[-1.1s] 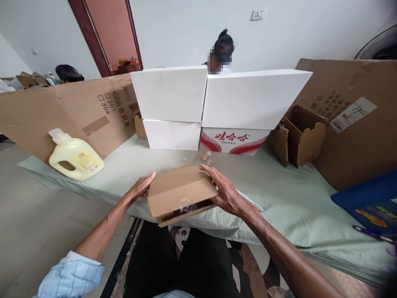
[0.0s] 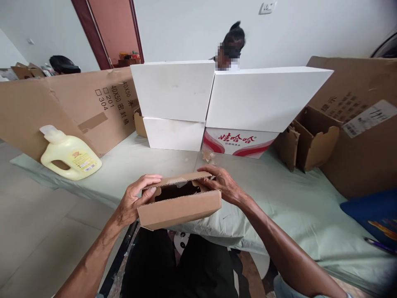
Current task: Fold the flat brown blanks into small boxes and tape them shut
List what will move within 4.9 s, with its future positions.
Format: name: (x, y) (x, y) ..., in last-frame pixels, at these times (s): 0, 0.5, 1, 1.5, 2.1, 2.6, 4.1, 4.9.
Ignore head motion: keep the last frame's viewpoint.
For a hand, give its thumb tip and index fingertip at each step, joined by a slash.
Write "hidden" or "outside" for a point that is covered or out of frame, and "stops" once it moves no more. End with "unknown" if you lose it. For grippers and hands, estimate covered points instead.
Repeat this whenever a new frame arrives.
small brown cardboard box: (179, 201) (178, 202) (178, 200) (177, 203) (174, 206) (175, 205) (186, 205) (186, 205)
strip of clear tape: (179, 180) (176, 182) (177, 183) (178, 184) (179, 183) (179, 181) (180, 170) (189, 174)
left hand: (156, 187)/(162, 183) (151, 195)/(148, 190) (145, 185)/(142, 187) (155, 203)/(161, 202) (152, 201)/(162, 197) (153, 201)/(163, 197) (175, 176)/(176, 169) (182, 179)/(195, 175)
right hand: (197, 176)/(196, 173) (202, 177)/(198, 171) (201, 188)/(201, 195) (199, 189)/(200, 194) (185, 186)/(186, 191) (180, 178)/(186, 188) (186, 166)/(184, 174) (191, 165)/(191, 178)

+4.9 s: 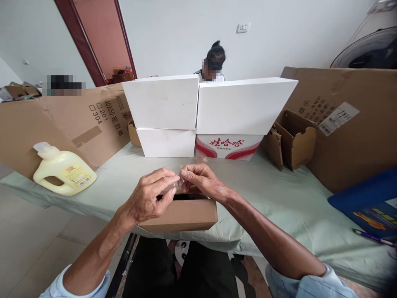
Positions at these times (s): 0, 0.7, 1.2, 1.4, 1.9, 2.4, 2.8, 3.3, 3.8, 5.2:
small brown cardboard box: (178, 209) (178, 209) (178, 209) (178, 209) (178, 209) (178, 209) (178, 209) (178, 209) (178, 209) (169, 219)
left hand: (172, 185)/(185, 181) (172, 177)/(175, 182) (172, 180)/(174, 185) (172, 178)/(172, 179) (171, 179)/(172, 184) (174, 177)/(175, 178) (172, 179)/(172, 181) (175, 179)/(175, 180) (173, 176)/(174, 175) (167, 162)/(168, 166)
right hand: (179, 171)/(181, 184) (174, 183)/(178, 185) (173, 190)/(176, 187) (174, 184)/(176, 188) (176, 175)/(176, 193) (174, 183)/(177, 186) (174, 184)/(179, 183) (174, 186)/(176, 186) (173, 182)/(176, 184) (179, 232)/(180, 209)

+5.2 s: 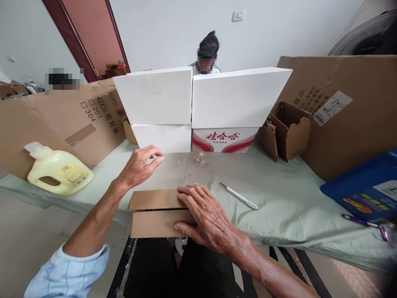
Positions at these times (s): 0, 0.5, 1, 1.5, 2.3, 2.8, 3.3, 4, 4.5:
left hand: (162, 157)/(163, 161) (138, 209)/(141, 196) (129, 199)/(138, 202) (145, 198)/(149, 180) (137, 195)/(151, 185) (145, 189)/(147, 188) (135, 217)/(134, 187) (140, 215)/(126, 187) (143, 221)/(137, 184)
right hand: (175, 224)/(175, 202) (185, 220)/(188, 192) (187, 215)/(188, 200) (188, 208)/(184, 196) (190, 198)/(193, 198) (192, 199)/(202, 200) (195, 200)/(202, 201) (196, 200)/(206, 202) (186, 214)/(190, 207)

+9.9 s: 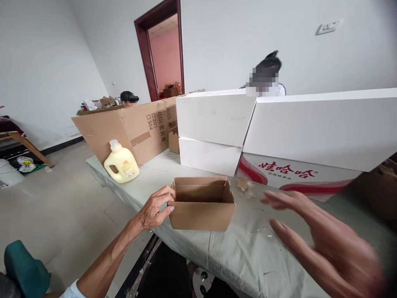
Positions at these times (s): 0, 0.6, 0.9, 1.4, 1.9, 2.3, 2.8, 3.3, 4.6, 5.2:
small brown cardboard box with taped bottom: (202, 204) (196, 203) (191, 202) (194, 220) (203, 219) (203, 216) (204, 213) (205, 214) (205, 208) (205, 210)
white utility knife: hidden (312, 266) (312, 266) (312, 266) (312, 266) (312, 266) (293, 254) (299, 225) (204, 210) (207, 211)
crumpled piece of clear tape: hidden hidden hidden (195, 232) (205, 216) (203, 211) (201, 204) (202, 206) (189, 207) (190, 204)
left hand: (172, 205)/(171, 208) (171, 211)/(176, 190) (175, 212)/(173, 178) (179, 187)/(180, 202) (169, 198)/(172, 194) (178, 230)/(172, 187) (181, 213)/(169, 196) (181, 214)/(170, 204) (188, 211)/(180, 195) (188, 204)/(186, 206)

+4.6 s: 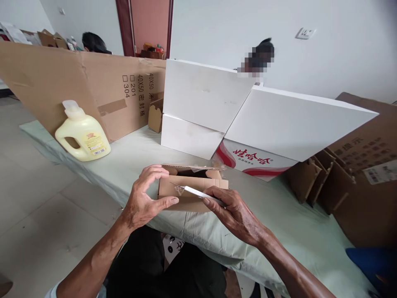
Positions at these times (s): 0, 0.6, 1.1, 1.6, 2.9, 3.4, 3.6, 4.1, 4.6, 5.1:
white utility knife: (200, 195) (204, 197) (222, 185) (228, 178) (258, 172) (261, 199) (261, 204) (263, 205) (259, 193) (244, 176)
crumpled piece of clear tape: (179, 190) (181, 188) (127, 207) (109, 206) hidden hidden hidden hidden hidden hidden
left hand: (178, 194)/(170, 178) (180, 188)/(178, 190) (129, 198)/(118, 214) (108, 199)/(104, 210) (123, 165)/(125, 165) (225, 134)/(212, 140) unknown
right hand: (203, 196)/(207, 208) (207, 199)/(203, 205) (224, 188)/(217, 193) (228, 181)/(217, 177) (259, 178)/(248, 185) (258, 202)/(249, 205) (257, 206)/(248, 208) (257, 207)/(249, 210) (258, 199)/(247, 204) (243, 183)/(233, 184)

